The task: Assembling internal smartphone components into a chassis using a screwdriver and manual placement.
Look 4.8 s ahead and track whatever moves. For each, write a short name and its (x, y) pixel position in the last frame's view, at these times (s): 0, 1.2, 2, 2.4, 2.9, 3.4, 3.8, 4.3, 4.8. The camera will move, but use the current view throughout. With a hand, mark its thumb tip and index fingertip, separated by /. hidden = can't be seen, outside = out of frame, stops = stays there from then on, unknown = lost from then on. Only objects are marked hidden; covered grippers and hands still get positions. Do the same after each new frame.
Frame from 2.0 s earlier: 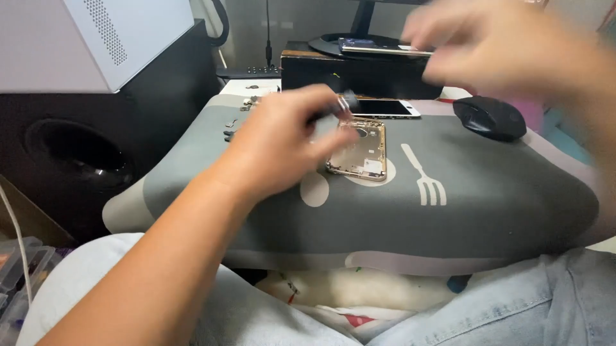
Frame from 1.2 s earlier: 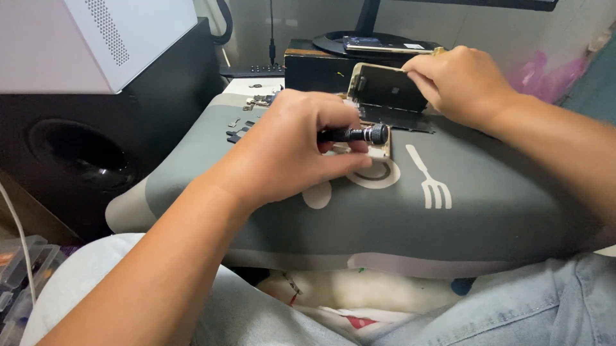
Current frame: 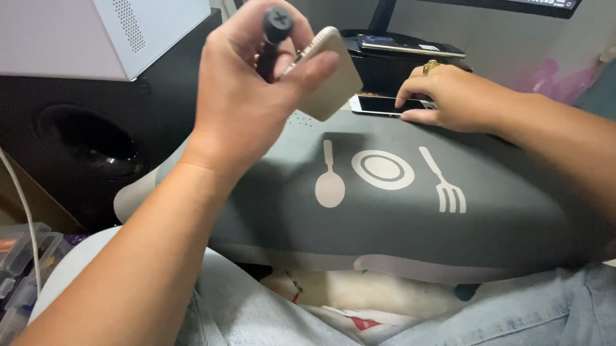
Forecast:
black precision screwdriver: (269, 50) (333, 103) (236, 68) (253, 73) (228, 66) (239, 70) (248, 72) (257, 73) (289, 70)
gold phone chassis: (325, 75) (412, 95) (398, 106) (398, 106) (398, 106) (398, 106) (398, 106) (398, 106) (406, 98)
dark smartphone with white sticker: (410, 46) (410, 46) (410, 46) (410, 46) (413, 79) (427, 90) (397, 44) stops
left hand: (335, 54)/(304, 53) (372, 96)/(350, 106) (254, 23)/(277, 62) (279, 27)/(288, 69) (211, 14)/(228, 53) (223, 30)/(237, 49) (234, 31)/(248, 53) (245, 31)/(258, 54) (273, 47)/(293, 61)
right hand: (405, 119)/(401, 110) (444, 91)/(432, 94) (432, 50)/(431, 21) (411, 67)/(405, 33) (427, 115)/(417, 60) (432, 130)/(421, 76) (404, 63)/(394, 35) (410, 81)/(412, 54) (427, 111)/(422, 110)

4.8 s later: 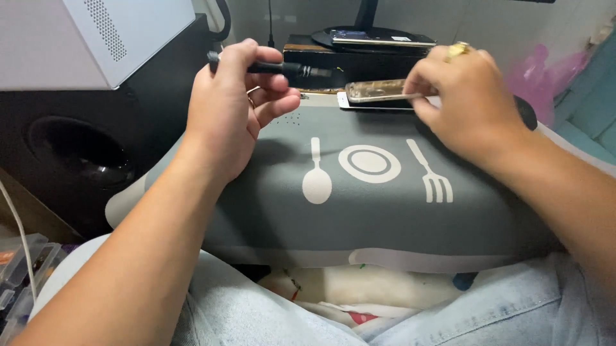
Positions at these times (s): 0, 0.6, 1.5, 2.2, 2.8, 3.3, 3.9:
black precision screwdriver: (271, 68) (347, 136) (359, 155) (358, 156) (370, 161) (376, 161) hidden
gold phone chassis: (393, 90) (397, 160) (395, 165) (396, 168) (400, 169) (401, 170) (409, 173)
left hand: (253, 46)/(275, 59) (362, 131)/(357, 137) (373, 153)/(365, 159) (377, 153)/(366, 163) (385, 157)/(372, 169) (389, 156)/(373, 170) (395, 160)/(383, 162)
right hand: (414, 102)/(409, 102) (390, 166)/(411, 138) (429, 159)/(412, 157) (435, 161)/(411, 162) stops

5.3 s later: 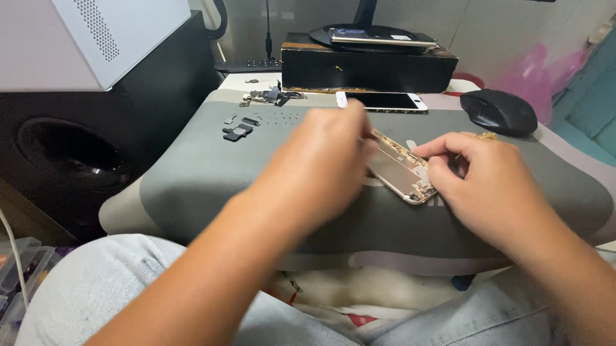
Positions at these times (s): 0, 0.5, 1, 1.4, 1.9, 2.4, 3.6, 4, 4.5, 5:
black precision screwdriver: hidden hidden hidden (273, 58) (259, 54) (258, 52) (280, 67) (316, 95) (345, 142) (349, 143)
gold phone chassis: (393, 165) (390, 158) (392, 164) (393, 162) (394, 162) (394, 162) (414, 132) (428, 170) (413, 175) (408, 175)
left hand: (371, 146)/(361, 146) (300, 133)/(309, 133) (285, 118)/(293, 115) (262, 69)/(278, 55) (252, 60)/(269, 47) (250, 56)/(267, 44) (276, 70)/(299, 61) (323, 95)/(332, 94) (351, 144)/(348, 148) (354, 143)/(353, 148)
right hand: (439, 164)/(417, 161) (434, 145)/(411, 146) (435, 155)/(407, 155) (416, 152)/(407, 156) (414, 151)/(416, 159) (336, 96)/(341, 107) (442, 120)/(449, 88) (443, 159)/(471, 171) (400, 143)/(393, 152) (407, 145)/(398, 152)

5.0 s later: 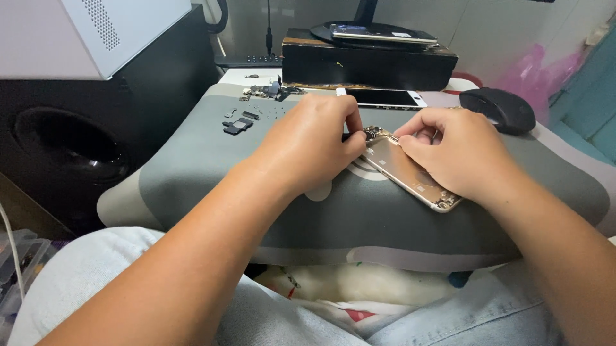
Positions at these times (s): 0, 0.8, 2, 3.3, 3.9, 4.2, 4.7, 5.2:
black precision screwdriver: (348, 136) (371, 136) (379, 136) hidden hidden hidden (364, 138) (379, 140)
left hand: (354, 136)/(352, 141) (357, 129)/(351, 143) (366, 126)/(356, 135) (357, 127)/(354, 132) (302, 123)/(298, 116) (302, 123)/(295, 115) (364, 134)/(360, 142) (370, 138)/(362, 148)
right hand: (406, 139)/(397, 147) (406, 140)/(397, 148) (405, 139)/(397, 149) (408, 140)/(398, 149) (407, 144)/(399, 140) (407, 142)/(399, 139) (415, 143)/(402, 149) (418, 144)/(403, 148)

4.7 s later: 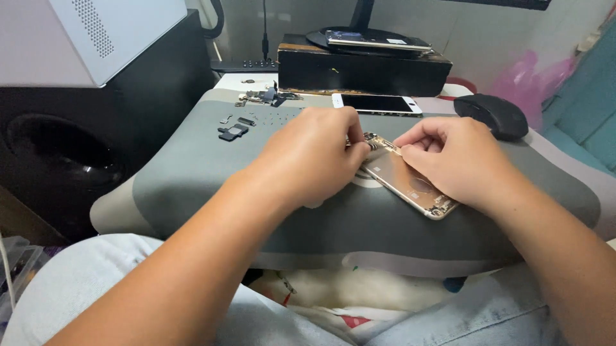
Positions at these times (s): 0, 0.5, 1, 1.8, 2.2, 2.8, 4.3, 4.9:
black precision screwdriver: (358, 145) (373, 147) (373, 145) hidden hidden hidden (383, 151) (382, 149)
left hand: (359, 141)/(354, 149) (364, 145)/(357, 154) (369, 146)/(357, 156) (367, 141)/(359, 147) (369, 141)/(363, 145) (373, 143)/(365, 146) (369, 143)/(363, 156) (369, 136)/(365, 153)

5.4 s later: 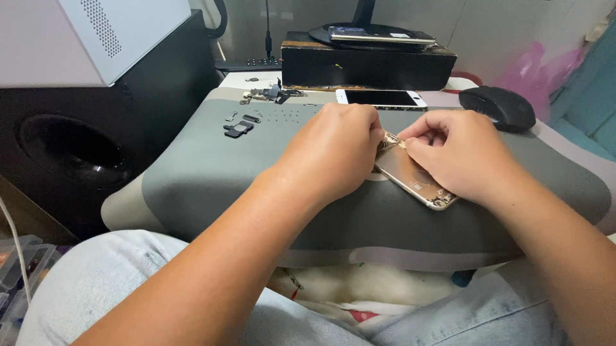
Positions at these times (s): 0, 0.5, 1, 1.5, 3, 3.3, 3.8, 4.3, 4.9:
black precision screwdriver: (385, 142) (384, 142) hidden hidden hidden hidden (281, 54) (276, 57) (276, 57)
left hand: (371, 129)/(370, 149) (367, 128)/(369, 149) (380, 138)/(370, 145) (370, 133)/(366, 144) (291, 133)/(302, 120) (270, 79)/(286, 63) (273, 64)/(291, 43) stops
right hand: (413, 143)/(401, 150) (413, 143)/(400, 149) (414, 143)/(400, 149) (417, 143)/(401, 150) (418, 146)/(380, 144) (408, 143)/(383, 138) (401, 142)/(384, 137) (400, 141)/(384, 141) (334, 89)/(336, 95)

